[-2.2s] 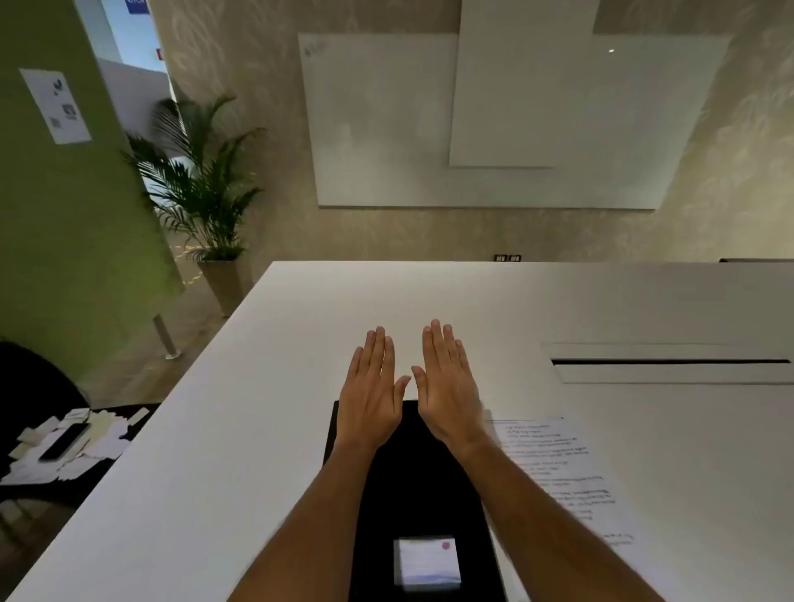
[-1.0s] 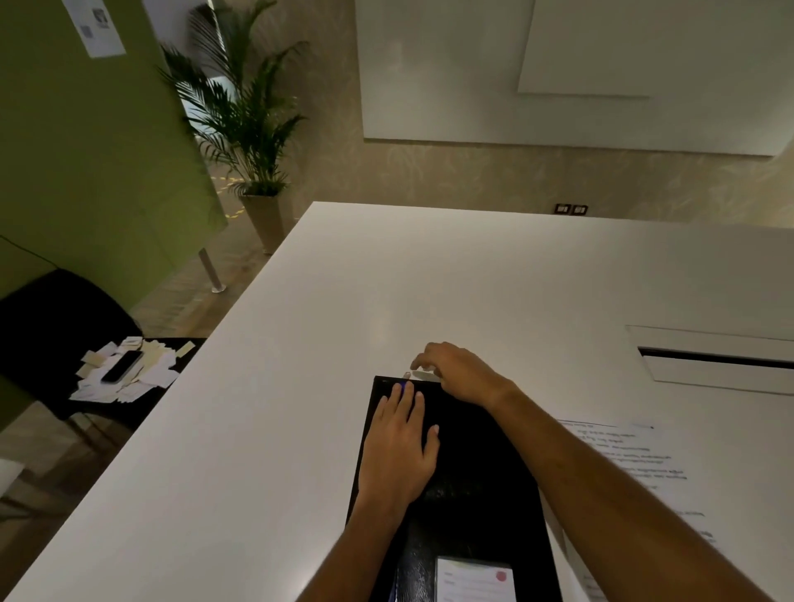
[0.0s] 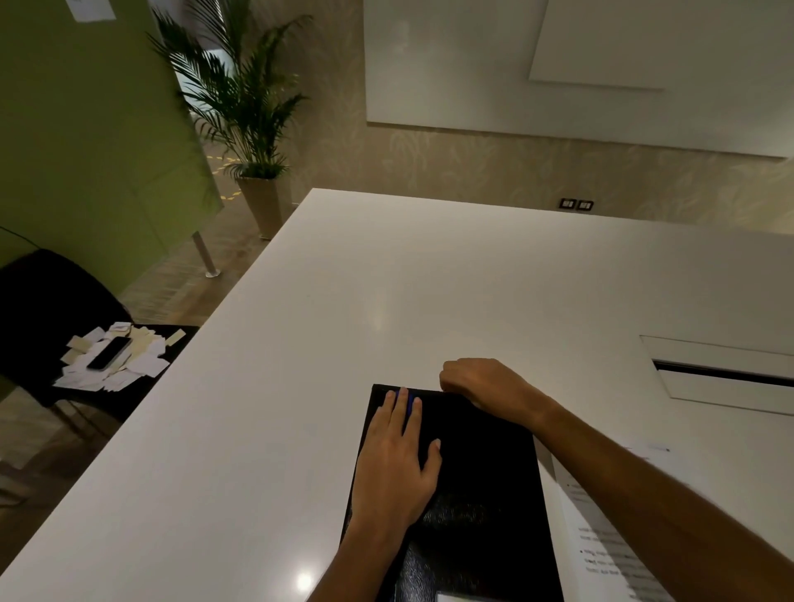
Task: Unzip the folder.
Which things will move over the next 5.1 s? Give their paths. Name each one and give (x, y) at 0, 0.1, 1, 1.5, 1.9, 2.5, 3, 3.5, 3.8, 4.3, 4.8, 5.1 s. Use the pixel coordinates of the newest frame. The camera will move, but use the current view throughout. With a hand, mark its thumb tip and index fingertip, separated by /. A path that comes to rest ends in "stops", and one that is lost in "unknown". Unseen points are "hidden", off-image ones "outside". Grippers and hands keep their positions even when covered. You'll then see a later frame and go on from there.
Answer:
black zip portfolio folder: (455, 509) (455, 509) (448, 510) (440, 510) (441, 506) (444, 509) (451, 517) (446, 521) (445, 524) (443, 518) (445, 522) (448, 523)
left hand: (435, 438)/(414, 398) (437, 437)/(414, 399) (431, 397)/(416, 399) (427, 396)/(412, 396) (427, 396)/(410, 400) (524, 492)/(508, 454) (524, 498)/(506, 448) (526, 502)/(503, 449) (542, 535)/(543, 505) outside/(553, 593) outside/(550, 592) outside/(550, 592)
right hand: (451, 391)/(456, 395) (450, 391)/(457, 396) (475, 392)/(478, 399) (524, 400)/(528, 411) (542, 425)/(546, 440) (566, 469)/(551, 470) (567, 502)/(556, 511) (578, 596)/outside outside outside outside outside

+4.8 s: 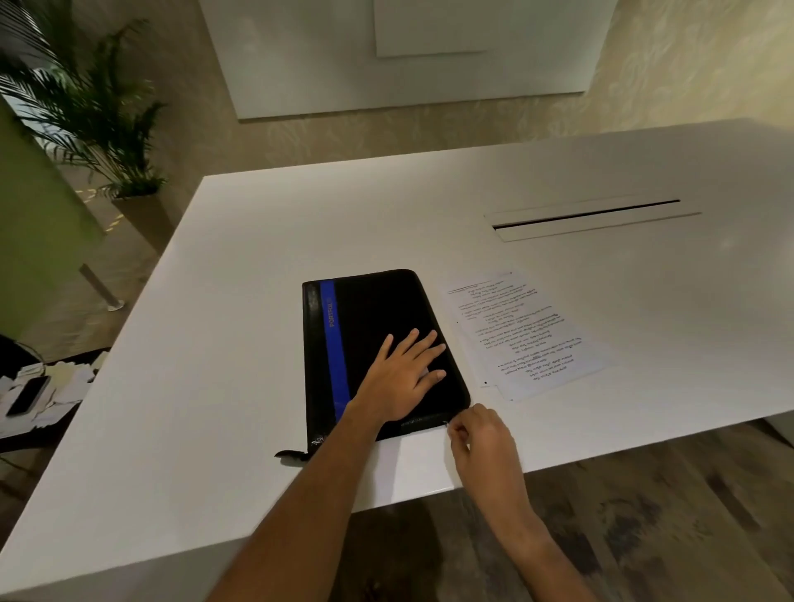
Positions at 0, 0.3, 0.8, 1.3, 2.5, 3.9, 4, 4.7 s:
black zip portfolio folder: (377, 350) (378, 349) (377, 352) (373, 352) (372, 351) (361, 358) stops
left hand: (439, 369)/(439, 343) (440, 368)/(439, 343) (353, 392)/(355, 358) (350, 388)/(352, 358) (349, 384)/(352, 358) stops
right hand: (456, 435)/(453, 433) (429, 445)/(433, 440) (429, 447)/(429, 444) (406, 456)/(407, 454) (393, 460)/(392, 461) (413, 449)/(412, 453) (410, 448)/(408, 451) (337, 475)/(334, 472)

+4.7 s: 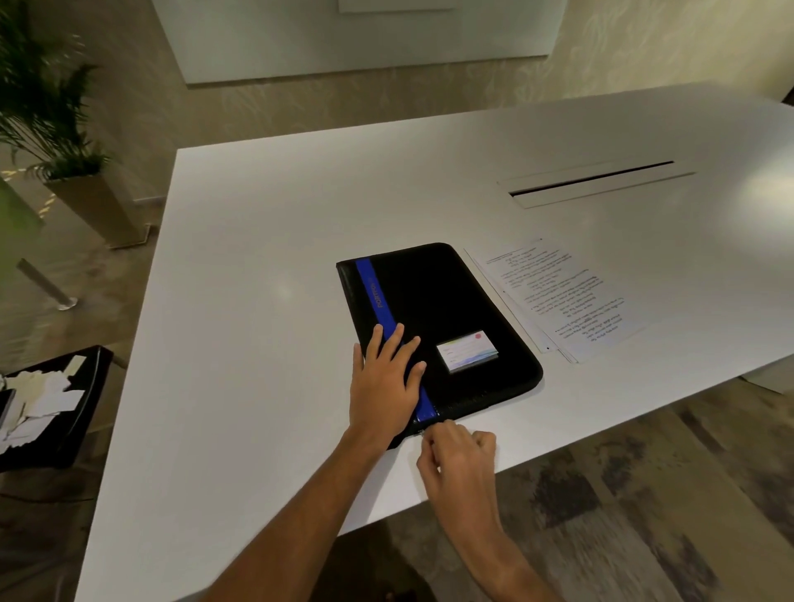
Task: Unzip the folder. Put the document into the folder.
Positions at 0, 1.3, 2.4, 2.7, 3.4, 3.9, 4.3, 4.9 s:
black zip portfolio folder: (431, 333) (430, 332) (429, 334) (434, 325) (364, 335) (353, 349) (348, 350) (350, 332)
left hand: (419, 361)/(412, 337) (513, 393)/(475, 353) (517, 369)/(500, 319) (508, 349)/(495, 295) (311, 376)/(298, 371) (247, 444)/(189, 448) (341, 384)/(328, 370) (519, 294)/(515, 272)
right hand: (426, 454)/(428, 451) (473, 428)/(482, 421) (398, 454)/(404, 455) (484, 425)/(489, 400) (500, 403)/(493, 396) (505, 408)/(493, 396) unknown

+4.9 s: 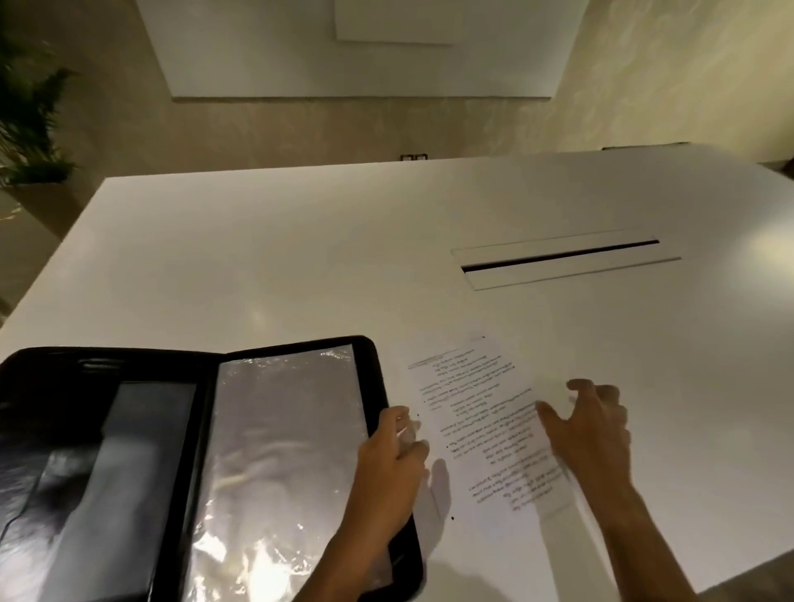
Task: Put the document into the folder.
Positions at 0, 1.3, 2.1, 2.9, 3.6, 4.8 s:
stack of handwritten white pages: (486, 425) (479, 417) (476, 416) (507, 383) (507, 340) (435, 275)
left hand: (420, 441)/(418, 410) (446, 408)/(428, 397) (448, 412)/(428, 400) (459, 375)/(436, 344) (471, 368)/(464, 347) (294, 355)/(282, 348)
right hand: (539, 406)/(570, 391) (500, 410)/(533, 385) (506, 413)/(530, 383) (542, 407)/(544, 369) (515, 370)/(524, 348) (445, 302)/(453, 282)

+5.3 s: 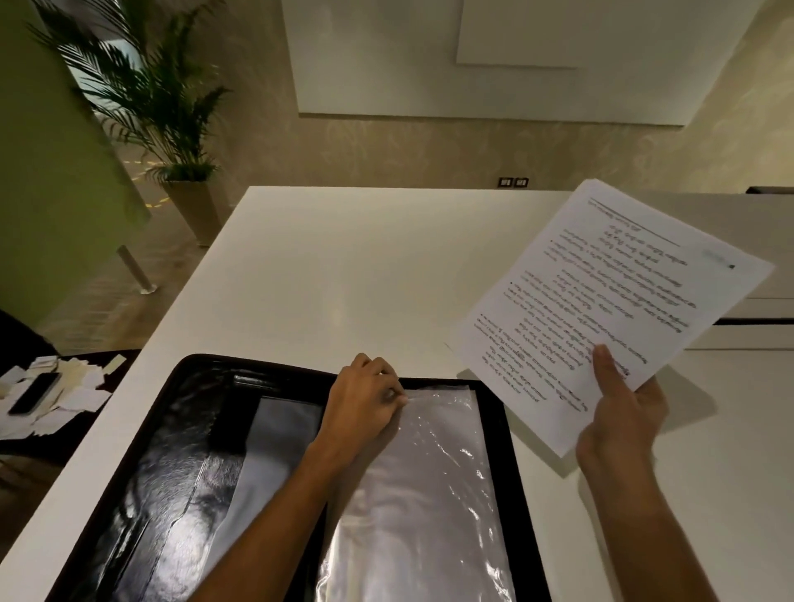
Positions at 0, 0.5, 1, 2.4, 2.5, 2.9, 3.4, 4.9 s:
black zip portfolio folder: (323, 503) (318, 496) (321, 487) stops
stack of handwritten white pages: (600, 313) (550, 271) (514, 259) (470, 281) (455, 288) (425, 307) (426, 303) (467, 266)
left hand: (406, 400)/(399, 402) (410, 411)/(417, 397) (434, 396)/(437, 394) (438, 386)/(430, 388) (436, 389)/(431, 394) (416, 397)/(422, 400) (409, 399)/(412, 394) (409, 408)/(415, 405)
right hand: (600, 348)/(616, 331) (541, 308)/(554, 301) (504, 298)/(519, 293) (479, 318)/(483, 305) (469, 321)/(472, 310) (452, 321)/(448, 309) (450, 316)/(447, 303) (474, 301)/(482, 288)

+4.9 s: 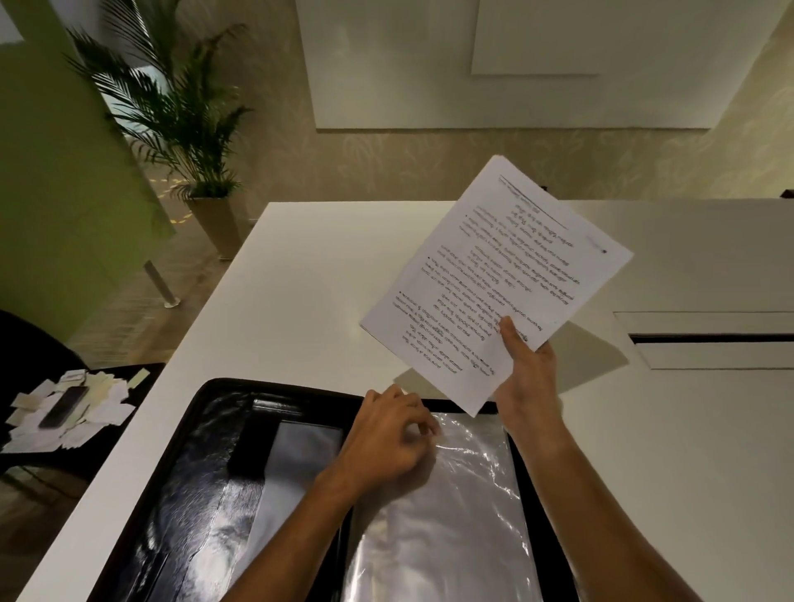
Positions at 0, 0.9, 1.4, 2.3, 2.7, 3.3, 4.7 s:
stack of handwritten white pages: (493, 283) (479, 318) (477, 320) (446, 339) (459, 334) (456, 337) (426, 359)
left hand: (433, 433)/(439, 429) (423, 425)/(411, 421) (403, 418)/(398, 416) (422, 417)/(416, 421) (424, 417)/(415, 418) (418, 414)/(411, 414) (498, 437)/(499, 439)
right hand: (501, 321)/(509, 305) (499, 347)/(499, 330) (496, 349)/(496, 335) (482, 353)/(479, 341) (486, 347)/(483, 329) (483, 347)/(478, 327) (454, 363)/(447, 349)

